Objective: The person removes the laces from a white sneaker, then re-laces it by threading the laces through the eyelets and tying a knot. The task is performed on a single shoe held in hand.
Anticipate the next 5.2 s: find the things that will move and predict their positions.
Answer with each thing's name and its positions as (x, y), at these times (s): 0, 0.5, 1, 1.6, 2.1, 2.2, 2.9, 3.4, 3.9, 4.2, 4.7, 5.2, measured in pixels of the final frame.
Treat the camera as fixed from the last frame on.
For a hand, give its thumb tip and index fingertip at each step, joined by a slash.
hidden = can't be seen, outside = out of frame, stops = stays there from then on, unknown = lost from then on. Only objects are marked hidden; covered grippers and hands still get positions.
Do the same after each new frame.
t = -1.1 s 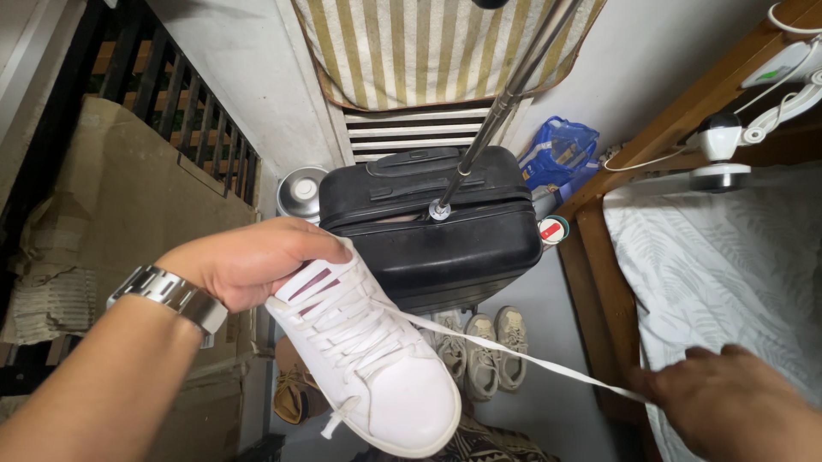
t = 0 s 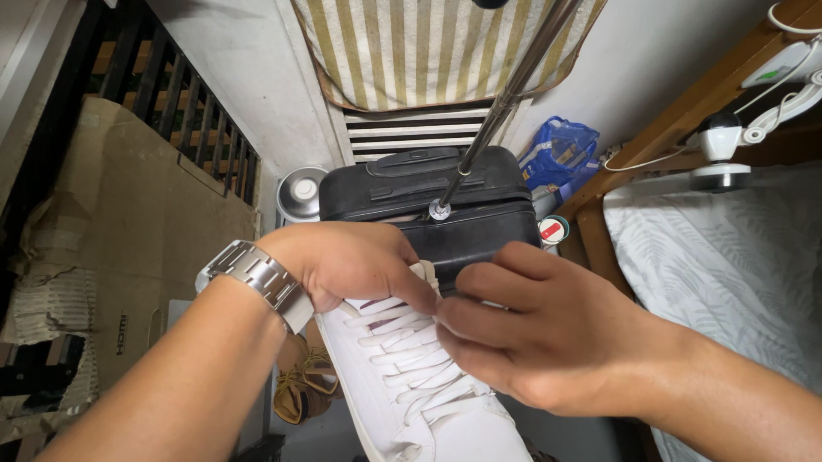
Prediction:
white sneaker: (405, 379) (411, 378) (415, 377) (418, 378) (412, 379) (412, 379) (406, 360) (420, 324) (420, 298) stops
white shoelace: (414, 353) (418, 352) (423, 352) (427, 353) (428, 352) (428, 352) (420, 329) (442, 294) (443, 276) stops
left hand: (434, 309)/(419, 315) (442, 313)/(426, 316) (445, 279)/(435, 308) (457, 281)/(432, 313) (448, 280)/(428, 308) (451, 280)/(432, 310) (437, 266)/(407, 297) (446, 266)/(425, 286) (434, 251)/(422, 245) (435, 266)/(424, 246) stops
right hand: (491, 360)/(453, 332) (499, 361)/(460, 341) (483, 359)/(443, 343) (484, 380)/(440, 358) (489, 428)/(477, 403) (494, 414)/(474, 379) (490, 405)/(471, 343) (484, 305)/(478, 281) (472, 277)/(468, 261) (469, 296)/(467, 275) (461, 282)/(460, 261) (460, 285)/(464, 277)

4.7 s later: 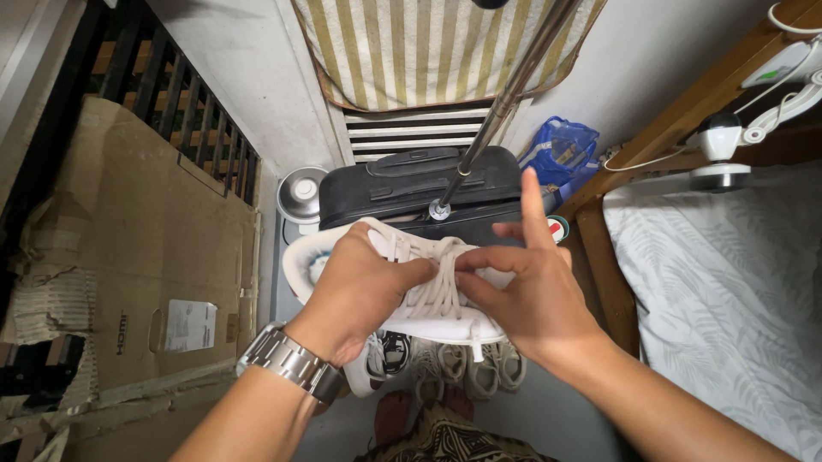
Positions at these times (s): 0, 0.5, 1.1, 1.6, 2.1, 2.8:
white sneaker: (414, 293) (418, 293) (417, 283) (418, 290) (422, 290) (429, 314)
left hand: (436, 267)/(424, 244) (439, 265)/(421, 243) (434, 254)/(428, 235) (441, 263)/(429, 243) (443, 263)/(423, 247) (399, 236)/(439, 246)
right hand: (458, 282)/(458, 261) (458, 285)/(462, 277) (462, 270)/(460, 251) (461, 279)/(469, 269) (471, 272)/(470, 261) (518, 259)/(508, 244)

